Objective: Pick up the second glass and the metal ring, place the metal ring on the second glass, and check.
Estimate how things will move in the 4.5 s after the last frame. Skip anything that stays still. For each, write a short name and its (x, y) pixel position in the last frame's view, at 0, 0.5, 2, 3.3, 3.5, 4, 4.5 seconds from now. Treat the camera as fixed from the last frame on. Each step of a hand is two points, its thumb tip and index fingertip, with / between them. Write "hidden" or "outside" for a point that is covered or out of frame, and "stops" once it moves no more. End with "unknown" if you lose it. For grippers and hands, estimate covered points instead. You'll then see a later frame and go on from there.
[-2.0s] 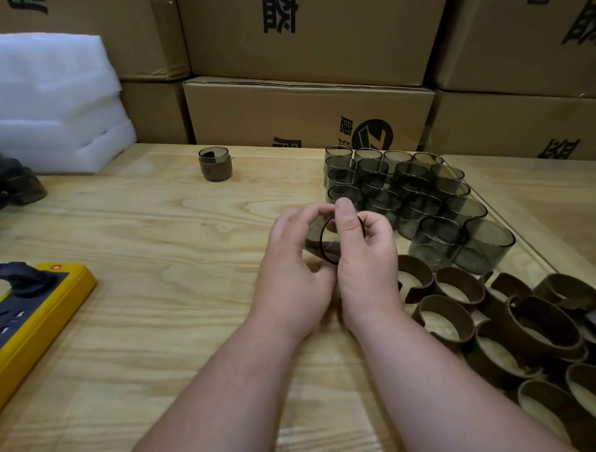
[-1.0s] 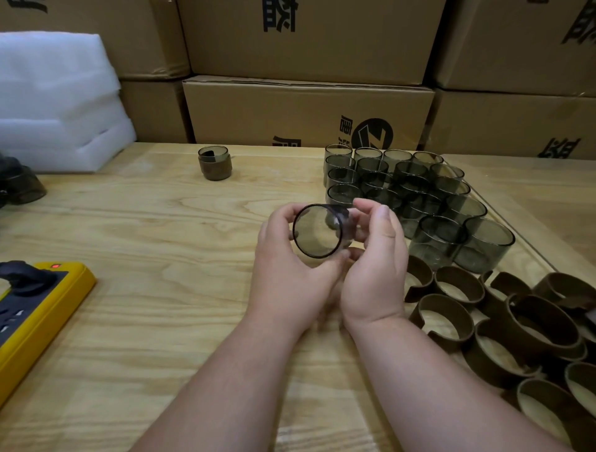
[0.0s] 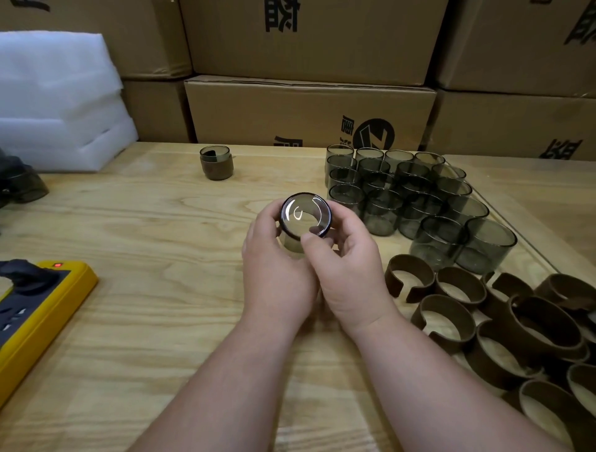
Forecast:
smoky glass cup: (304, 222) (327, 233) (329, 226) (319, 241) (320, 242) (315, 244) (304, 245)
left hand: (330, 235)/(296, 201) (323, 261)/(325, 202) (351, 253)/(325, 204) (337, 261)/(311, 204) (334, 263)/(314, 205) (339, 253)/(311, 202) (338, 254)/(309, 203)
right hand: (300, 234)/(311, 205) (320, 211)/(337, 216) (368, 210)/(330, 211) (346, 217)/(328, 213) (345, 221)/(326, 216) (345, 224)/(324, 220) (327, 209)/(356, 187)

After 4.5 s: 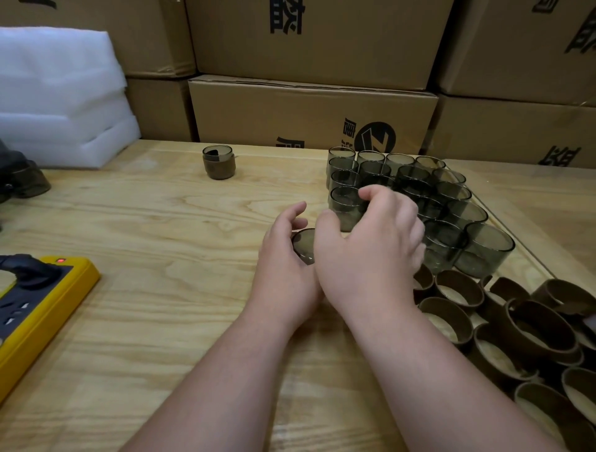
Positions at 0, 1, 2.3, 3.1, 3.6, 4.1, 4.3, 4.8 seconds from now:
smoky glass cup: (305, 245) (317, 255) (318, 261) stops
brown split metal ring: (423, 281) (357, 252) (326, 212) (319, 228) (322, 233) (317, 239) (318, 239) (320, 250)
left hand: (339, 255)/(312, 204) (323, 253)/(319, 204) (324, 226)/(311, 200) (307, 240)/(309, 213) (311, 246)/(311, 230) (280, 217)/(289, 217) (284, 218)/(276, 229) (294, 238)/(280, 244)
right hand: (329, 210)/(358, 190) (359, 265)/(352, 216) (322, 233)/(328, 184) (328, 250)/(318, 207) (331, 247)/(320, 211) (329, 223)/(331, 212) (349, 212)/(346, 225) (345, 230)/(344, 239)

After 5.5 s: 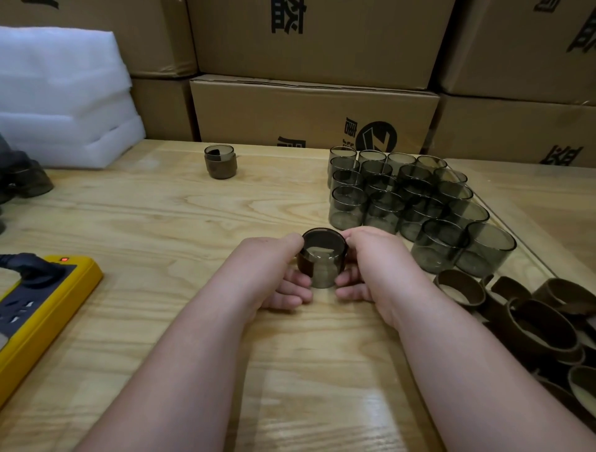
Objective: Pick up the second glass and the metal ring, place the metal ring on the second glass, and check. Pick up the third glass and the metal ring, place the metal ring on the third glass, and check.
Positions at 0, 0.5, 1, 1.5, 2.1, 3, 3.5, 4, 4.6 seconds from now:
smoky glass cup: (322, 259) (322, 258) (305, 227) (275, 200) (252, 158) stops
brown split metal ring: (322, 255) (322, 259) (305, 228) (277, 208) (252, 164) stops
left hand: (300, 243)/(305, 256) (298, 245)/(305, 263) (295, 233)/(290, 212) (251, 215)/(247, 200) (236, 210)/(250, 197) unknown
right hand: (345, 243)/(330, 235) (350, 247)/(328, 240) (304, 247)/(322, 214) (275, 214)/(279, 194) (255, 165)/(259, 149) unknown

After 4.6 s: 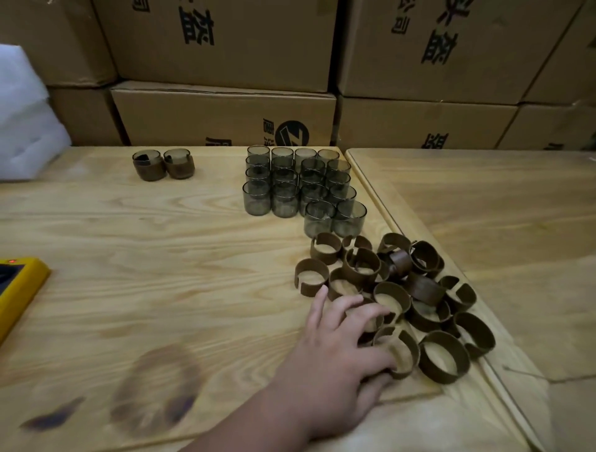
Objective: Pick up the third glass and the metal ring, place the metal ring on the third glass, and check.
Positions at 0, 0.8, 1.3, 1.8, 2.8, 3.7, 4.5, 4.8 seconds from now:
smoky glass cup: (319, 219) (319, 219) (319, 219) (319, 219) (227, 260) (227, 224) (217, 213) (224, 216)

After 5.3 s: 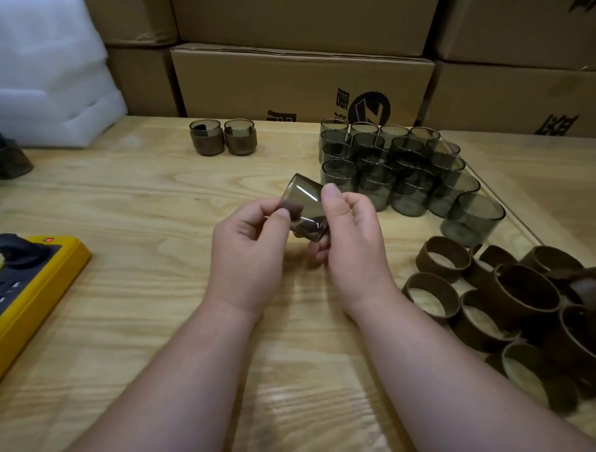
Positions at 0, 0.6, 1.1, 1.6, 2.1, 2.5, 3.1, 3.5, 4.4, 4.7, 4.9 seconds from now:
smoky glass cup: (305, 207) (305, 206) (298, 207) (306, 204) (299, 212) (302, 213) (293, 199) (313, 210) (287, 203) (296, 215) (297, 218)
left hand: (283, 214)/(300, 209) (275, 195)/(283, 199) (267, 191)/(279, 201) (267, 192)/(282, 198) (258, 188)/(278, 190) (266, 200)/(284, 194) (264, 203)/(284, 206) (280, 199)/(294, 195) (255, 201)/(274, 200) (262, 203)/(283, 208) (265, 204)/(287, 201)
right hand: (327, 186)/(325, 202) (306, 195)/(319, 200) (276, 226)/(307, 180) (325, 187)/(311, 200) (287, 207)/(312, 207) (333, 187)/(318, 217) (294, 219)/(306, 195) (305, 187)/(324, 205) (288, 217)/(301, 200) (318, 201)/(317, 217) (301, 194)/(305, 206)

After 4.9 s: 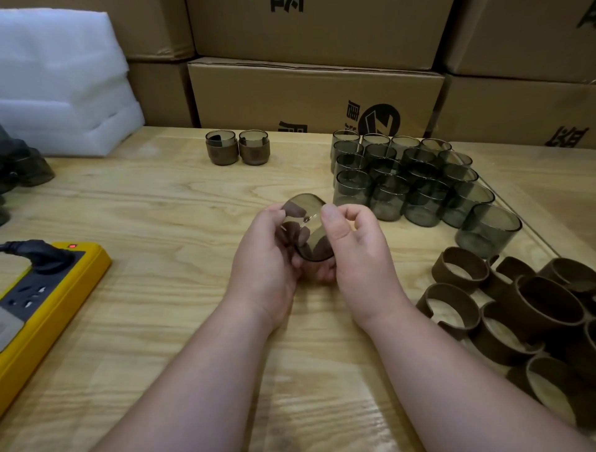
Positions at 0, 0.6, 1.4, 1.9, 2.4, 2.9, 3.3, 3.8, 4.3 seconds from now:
smoky glass cup: (310, 226) (334, 211) (302, 217) (309, 222) (300, 216) (307, 220) (294, 216) (309, 221) (315, 208)
left hand: (283, 213)/(305, 210) (305, 210)/(306, 199) (273, 189)/(292, 199) (281, 193)/(297, 197) (266, 192)/(284, 201) (278, 192)/(291, 206) (259, 191)/(291, 204) (291, 197)/(284, 195) (310, 219)/(291, 182)
right hand: (323, 204)/(323, 215) (298, 228)/(344, 215) (293, 232)/(316, 207) (341, 199)/(326, 222) (303, 234)/(312, 212) (299, 221)/(318, 214) (321, 223)/(315, 215) (301, 220)/(311, 214) (345, 189)/(325, 210)

